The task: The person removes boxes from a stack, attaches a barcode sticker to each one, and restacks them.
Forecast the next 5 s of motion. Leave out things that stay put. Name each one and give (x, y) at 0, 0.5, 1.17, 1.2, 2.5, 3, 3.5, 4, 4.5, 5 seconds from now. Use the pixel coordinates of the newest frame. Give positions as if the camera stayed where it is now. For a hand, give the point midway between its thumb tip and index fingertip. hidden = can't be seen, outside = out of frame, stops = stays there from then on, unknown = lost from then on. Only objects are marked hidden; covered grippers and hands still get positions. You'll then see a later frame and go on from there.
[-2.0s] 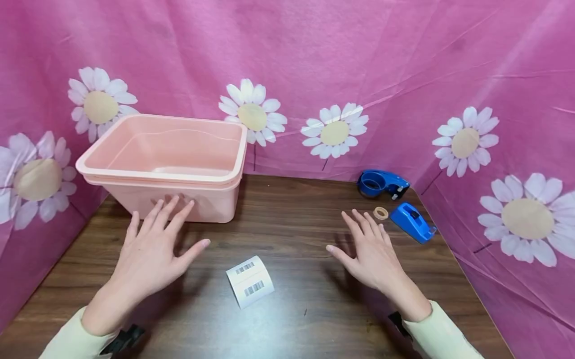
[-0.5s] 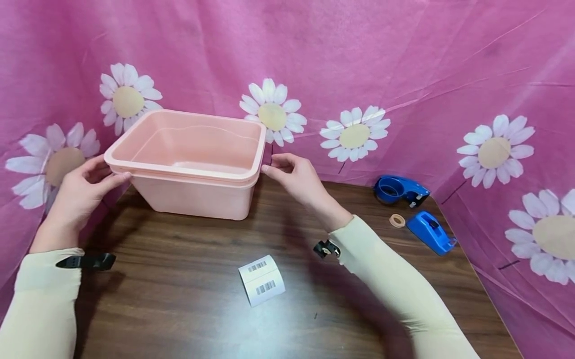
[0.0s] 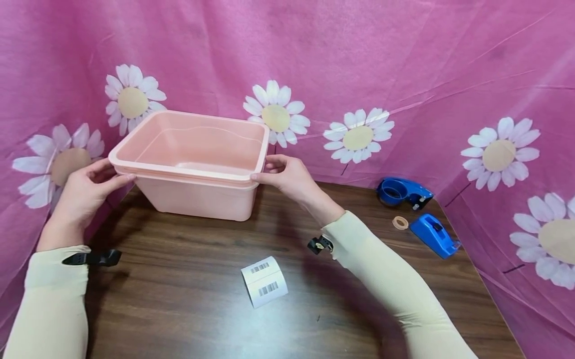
right hand: (261, 167) (258, 167) (258, 165) (257, 165) (251, 168) (253, 161) (259, 157) (259, 158) (258, 154) (261, 151)

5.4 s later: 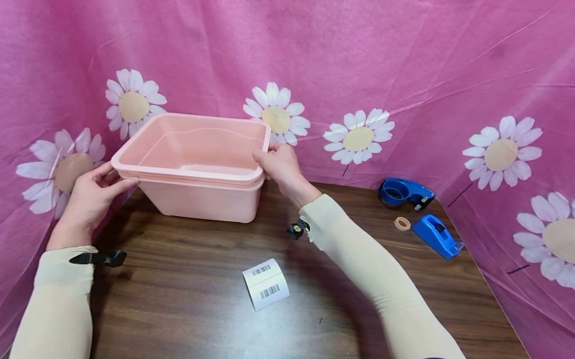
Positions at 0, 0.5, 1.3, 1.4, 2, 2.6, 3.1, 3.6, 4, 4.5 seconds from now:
pink plastic bin: (193, 155) (192, 155) (190, 154) (190, 154) (191, 154) (190, 152) (188, 149) (187, 142) (184, 137) (181, 128)
right hand: (262, 156) (260, 160) (258, 156) (258, 155) (259, 157) (259, 156) (260, 152) (262, 145) (264, 137) (269, 123)

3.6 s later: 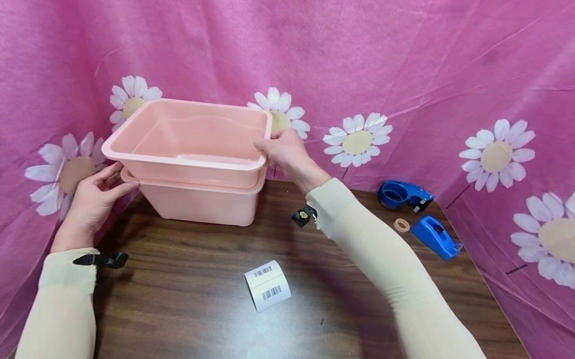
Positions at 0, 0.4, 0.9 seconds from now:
pink plastic bin: (190, 146) (187, 140) (184, 132)
right hand: (264, 148) (266, 139) (270, 126)

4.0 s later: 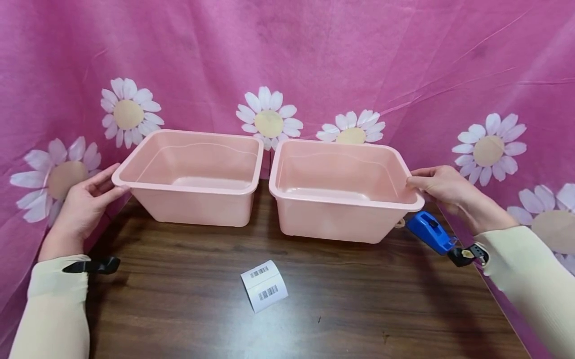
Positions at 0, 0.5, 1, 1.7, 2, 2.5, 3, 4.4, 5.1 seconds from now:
pink plastic bin: (341, 189) (337, 192) (333, 193) (326, 191) stops
left hand: (124, 174) (123, 173) (123, 173) (123, 173) (122, 173) (123, 173) (122, 174) (106, 184) (204, 244)
right hand: (415, 179) (407, 183) (402, 185) (394, 186) (393, 186) (394, 186) (396, 186) (427, 209) (388, 239)

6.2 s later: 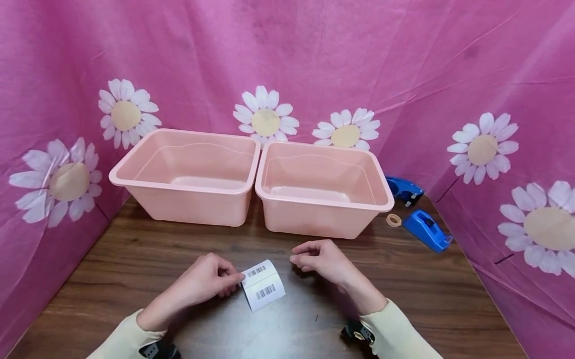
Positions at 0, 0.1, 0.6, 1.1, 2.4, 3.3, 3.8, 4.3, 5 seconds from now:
barcode label backing sheet: (262, 285) (262, 285) (262, 284) (262, 284) (287, 226) (297, 216) (293, 217) (291, 217) (290, 240)
white barcode sticker: (257, 270) (257, 270) (256, 270) (257, 270) (288, 212) (298, 201) (295, 203) (293, 204) (290, 226)
left hand: (244, 287) (245, 291) (246, 294) (247, 293) (269, 232) (277, 223) (275, 221) (277, 222) (289, 237)
right hand: (296, 259) (293, 264) (284, 274) (283, 278) (311, 231) (321, 222) (317, 224) (323, 215) (297, 234)

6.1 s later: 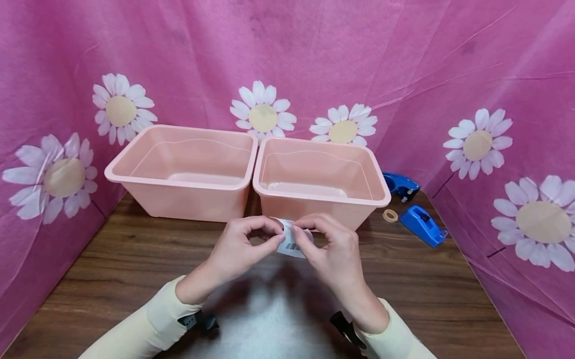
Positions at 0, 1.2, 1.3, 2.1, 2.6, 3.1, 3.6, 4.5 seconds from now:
barcode label backing sheet: (289, 240) (285, 248) (283, 248) (273, 244) (270, 252) (275, 272) (275, 276) (275, 278)
white barcode sticker: (293, 228) (301, 229) (302, 227) (310, 223) (318, 227) (317, 229) (311, 233) (297, 229)
left hand: (289, 239) (276, 248) (272, 249) (258, 246) (259, 251) (269, 268) (266, 276) (275, 249)
right hand: (300, 229) (320, 227) (322, 226) (336, 222) (346, 226) (344, 227) (337, 229) (323, 227)

